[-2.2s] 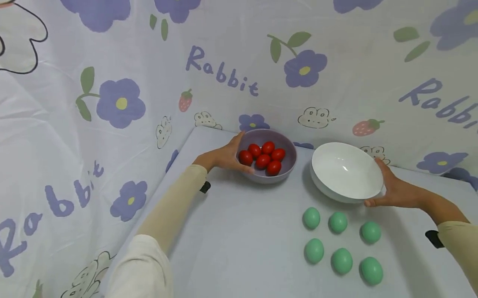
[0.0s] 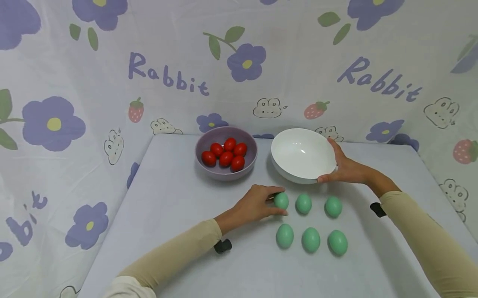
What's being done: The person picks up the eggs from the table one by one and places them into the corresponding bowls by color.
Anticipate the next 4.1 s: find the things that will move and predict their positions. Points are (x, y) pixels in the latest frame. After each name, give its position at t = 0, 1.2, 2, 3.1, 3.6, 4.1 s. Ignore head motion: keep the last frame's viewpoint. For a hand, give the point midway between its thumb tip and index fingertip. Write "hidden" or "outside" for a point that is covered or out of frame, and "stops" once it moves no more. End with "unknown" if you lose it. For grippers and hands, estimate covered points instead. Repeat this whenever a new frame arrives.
green egg: (281, 201) (294, 150) (295, 154) (301, 154) stops
left hand: (286, 197) (296, 153) (296, 157) (291, 178) (291, 223) (291, 231)

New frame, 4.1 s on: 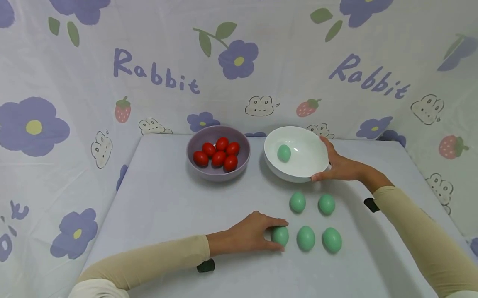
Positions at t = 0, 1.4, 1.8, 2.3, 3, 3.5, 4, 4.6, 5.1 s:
green egg: (280, 236) (287, 143) (283, 151) (287, 153) stops
left hand: (286, 229) (292, 144) (285, 153) (289, 154) (293, 147) (301, 133) (315, 180) (312, 227) (311, 229)

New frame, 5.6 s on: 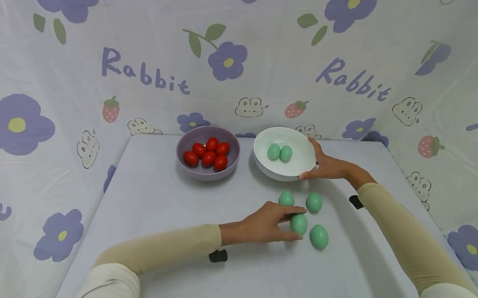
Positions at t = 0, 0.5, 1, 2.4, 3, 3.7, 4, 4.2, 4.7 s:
green egg: (299, 224) (286, 143) (272, 151) hidden hidden (268, 154) stops
left hand: (302, 217) (290, 146) (275, 152) (275, 155) (286, 144) (300, 168) (296, 190) (295, 194) (291, 194)

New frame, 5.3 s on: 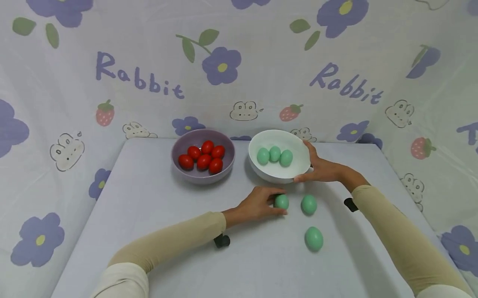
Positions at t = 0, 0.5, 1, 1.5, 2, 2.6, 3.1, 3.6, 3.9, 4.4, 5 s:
green egg: (282, 202) (288, 186) (266, 147) (266, 158) hidden hidden hidden (264, 168) stops
green egg: (314, 239) (314, 239) (314, 239) (314, 239) (314, 239) (314, 239) (314, 239) (314, 239) (314, 239) (315, 239) (312, 218)
left hand: (287, 198) (292, 184) (272, 148) (267, 160) (268, 156) (271, 160) (296, 162) (308, 217) (313, 226) (314, 236) (313, 212)

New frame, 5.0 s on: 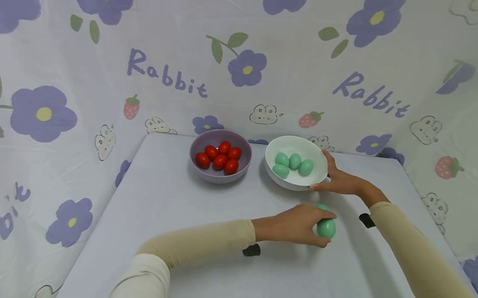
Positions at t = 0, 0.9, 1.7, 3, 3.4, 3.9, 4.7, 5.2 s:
green egg: (326, 228) (285, 153) (287, 161) hidden (277, 165) stops
green egg: (323, 209) (323, 209) (323, 209) (323, 209) (323, 209) (323, 209) (324, 214) (328, 222)
left hand: (328, 222) (286, 156) (284, 159) (327, 148) (330, 173) (325, 204) (324, 209) (328, 214)

